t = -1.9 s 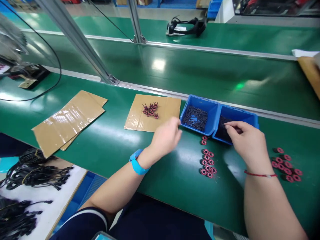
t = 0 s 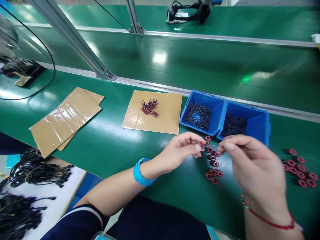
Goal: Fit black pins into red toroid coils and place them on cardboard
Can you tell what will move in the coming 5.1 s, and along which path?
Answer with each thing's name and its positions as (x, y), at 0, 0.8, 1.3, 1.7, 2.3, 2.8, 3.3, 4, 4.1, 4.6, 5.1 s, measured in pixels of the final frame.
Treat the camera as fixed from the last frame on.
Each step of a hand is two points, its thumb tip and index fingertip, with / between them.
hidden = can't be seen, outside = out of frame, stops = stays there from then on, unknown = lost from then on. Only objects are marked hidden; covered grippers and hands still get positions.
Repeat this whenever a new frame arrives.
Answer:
red toroid coil: (201, 145) (201, 149) (203, 154) (203, 153) (204, 150) stops
black pin: hidden hidden (209, 153) (207, 153) (207, 149) (212, 147) (209, 147) hidden hidden hidden hidden
left hand: (206, 148)/(204, 143) (203, 145)/(207, 147) (205, 149)/(202, 151) (203, 145)/(204, 151) (204, 146)/(204, 149) (203, 145)/(202, 148) (204, 144)/(203, 148) (206, 148)/(211, 149) (205, 147)/(211, 148) stops
right hand: (222, 143)/(222, 143) (232, 140)/(233, 138) (213, 152)/(210, 150) (209, 155)/(207, 154) (209, 150)/(208, 151) (222, 147)/(222, 146) (219, 150)/(219, 148) (215, 147)/(213, 154) (220, 145)/(213, 148) (211, 148)/(211, 147) (212, 149)/(210, 148)

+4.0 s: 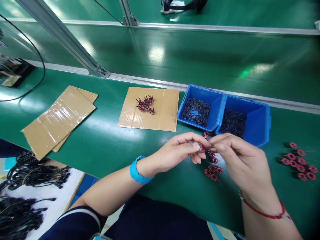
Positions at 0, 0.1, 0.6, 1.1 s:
right hand: (213, 144)/(211, 151) (219, 142)/(211, 145) (209, 144)/(209, 144) (210, 145)/(208, 145)

